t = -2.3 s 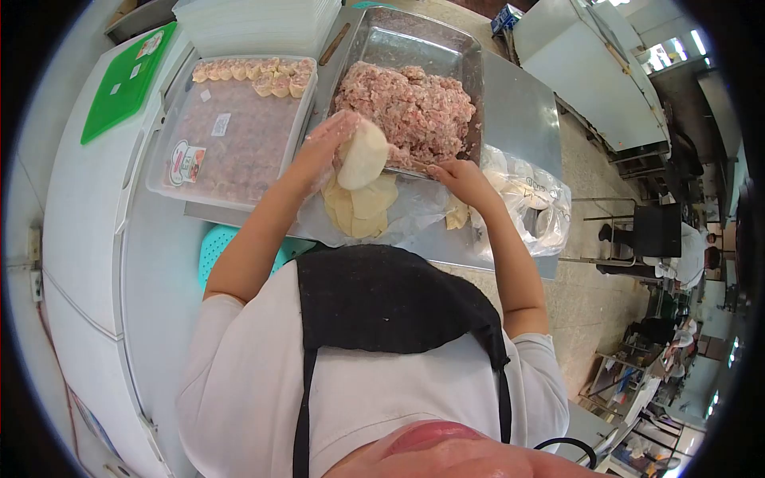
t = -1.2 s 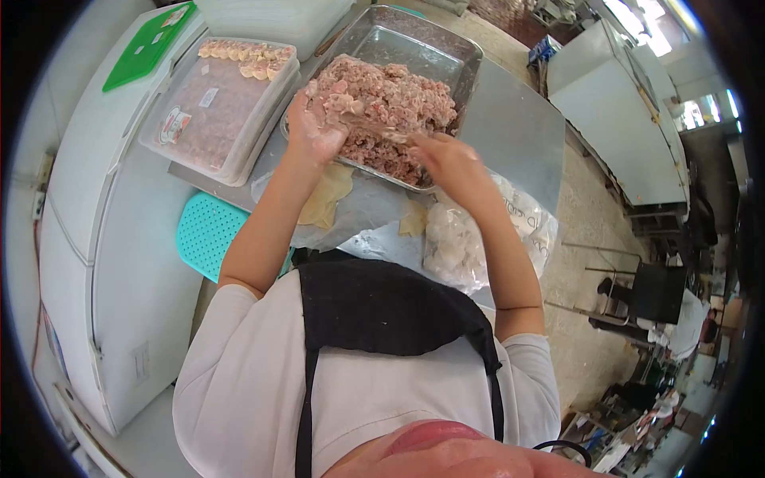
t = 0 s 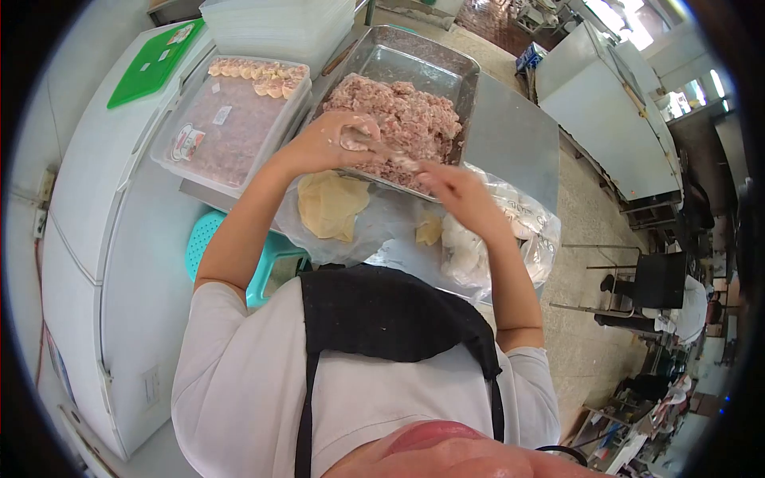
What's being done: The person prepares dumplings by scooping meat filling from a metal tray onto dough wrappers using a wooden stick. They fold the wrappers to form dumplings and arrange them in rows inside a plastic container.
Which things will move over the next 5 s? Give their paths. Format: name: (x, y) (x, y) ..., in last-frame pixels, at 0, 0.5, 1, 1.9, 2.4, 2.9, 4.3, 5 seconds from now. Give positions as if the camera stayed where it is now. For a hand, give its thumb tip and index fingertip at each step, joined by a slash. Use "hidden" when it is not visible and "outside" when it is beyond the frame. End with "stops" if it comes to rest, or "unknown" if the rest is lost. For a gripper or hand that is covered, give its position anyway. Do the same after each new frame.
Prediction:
wooden spreading stick: (394, 158) (302, 104) (366, 157) (420, 183) (400, 169) (382, 164) (402, 129) (431, 134)
dough wrapper / dumpling: (354, 139) (251, 125) (234, 88) (249, 85) stops
dough wrapper / dumpling: hidden hidden hidden (355, 193) (354, 188) (320, 159) (351, 118) (399, 121)
left hand: (370, 148)/(373, 118) (263, 142)/(265, 121) (237, 96)/(237, 79) (348, 192)/(352, 179) (336, 172)/(334, 170) (312, 149)/(309, 139) (315, 94)/(355, 89) (414, 134)/(408, 98)
right hand: (426, 178)/(423, 162) (331, 136)/(335, 120) (377, 184)/(384, 175) (440, 188)/(442, 189) (422, 167)/(424, 176) (405, 168)/(409, 175) (433, 154)/(436, 144) (464, 153)/(454, 154)

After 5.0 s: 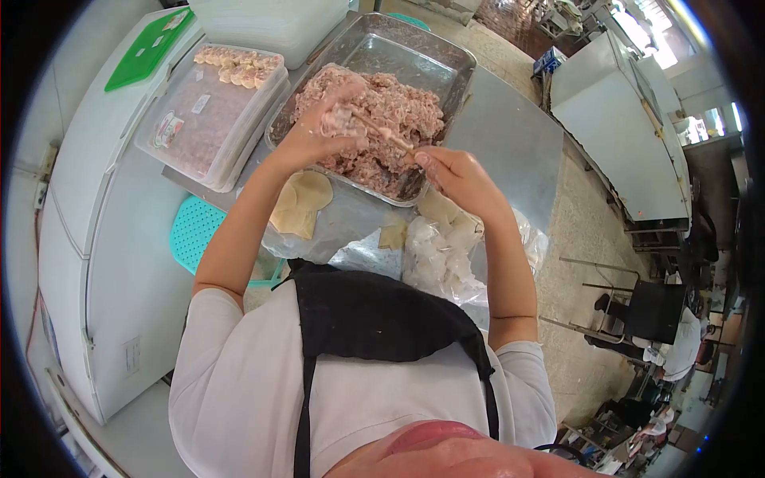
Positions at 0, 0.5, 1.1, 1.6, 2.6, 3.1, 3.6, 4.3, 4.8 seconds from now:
wooden spreading stick: (385, 133) (386, 114) (376, 154) (418, 147) (298, 120) (356, 135) (366, 183) (367, 173) (339, 137)
dough wrapper / dumpling: (338, 119) (335, 120) (339, 135) (334, 131) (204, 84) (217, 69) stops
dough wrapper / dumpling: hidden hidden hidden hidden hidden hidden (268, 179) (297, 177) (302, 165)
left hand: (362, 133)/(361, 92) (352, 130)/(347, 111) (356, 145)/(356, 122) (355, 149)/(357, 102) (209, 100)/(215, 78) (223, 72)/(219, 42) (265, 127)/(271, 108) (295, 164)/(299, 161) (311, 152)/(318, 151)
right hand: (420, 157)/(413, 157) (424, 142)/(422, 126) (406, 175)/(404, 158) (445, 168)/(447, 157) (301, 136)/(311, 125) (355, 162)/(362, 155) (384, 189)/(393, 191) (378, 173)/(391, 177) (330, 152)/(333, 157)

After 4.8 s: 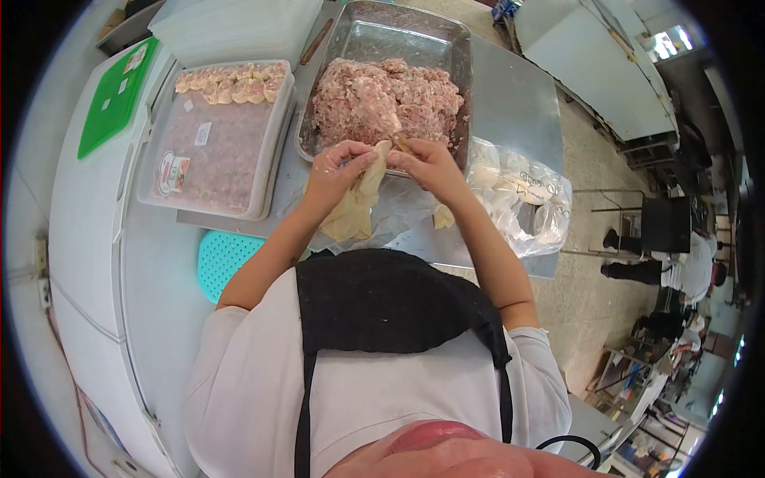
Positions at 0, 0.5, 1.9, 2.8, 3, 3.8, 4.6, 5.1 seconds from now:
wooden spreading stick: (396, 134) (394, 155) (463, 144) (422, 151) (403, 151) (360, 160) (455, 170) (445, 170)
dough wrapper / dumpling: (372, 171) (315, 136) (425, 133) (389, 144) (336, 142) (188, 115) (199, 98) (199, 98)
left hand: (369, 154)/(372, 151) (304, 107)/(323, 103) (442, 150)/(444, 110) (409, 157)/(404, 121) (357, 168)/(356, 130) (201, 124)/(199, 103) (259, 124)/(257, 87) (360, 199)/(356, 192)
right hand: (393, 151)/(391, 155) (388, 167)/(392, 177) (499, 163)/(488, 154) (467, 178)/(462, 160) (444, 171)/(442, 150) (373, 178)/(378, 162) (474, 157)/(483, 159) (473, 165)/(475, 166)

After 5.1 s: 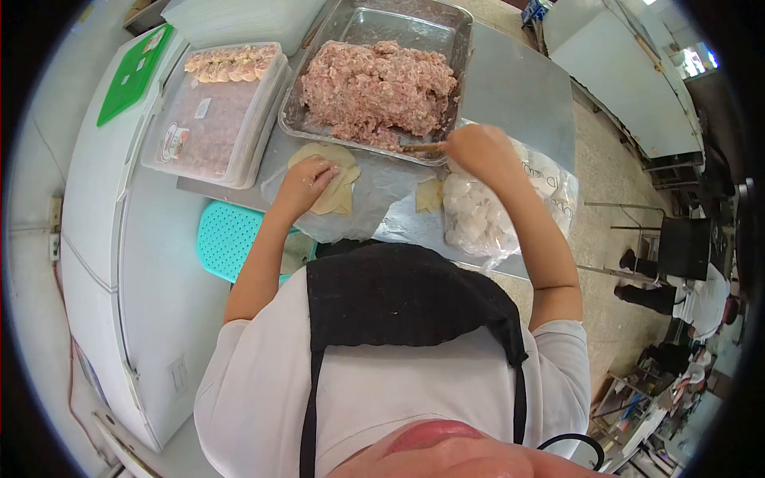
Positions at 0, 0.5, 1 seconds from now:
wooden spreading stick: (421, 147) (392, 143) (351, 119)
dough wrapper / dumpling: (327, 167) (323, 170) (334, 151)
left hand: (332, 172)/(331, 166) (342, 160)/(347, 153) (292, 130)/(312, 119)
right hand: (452, 142)/(456, 145) (412, 141)/(422, 152) (370, 121)/(381, 135)

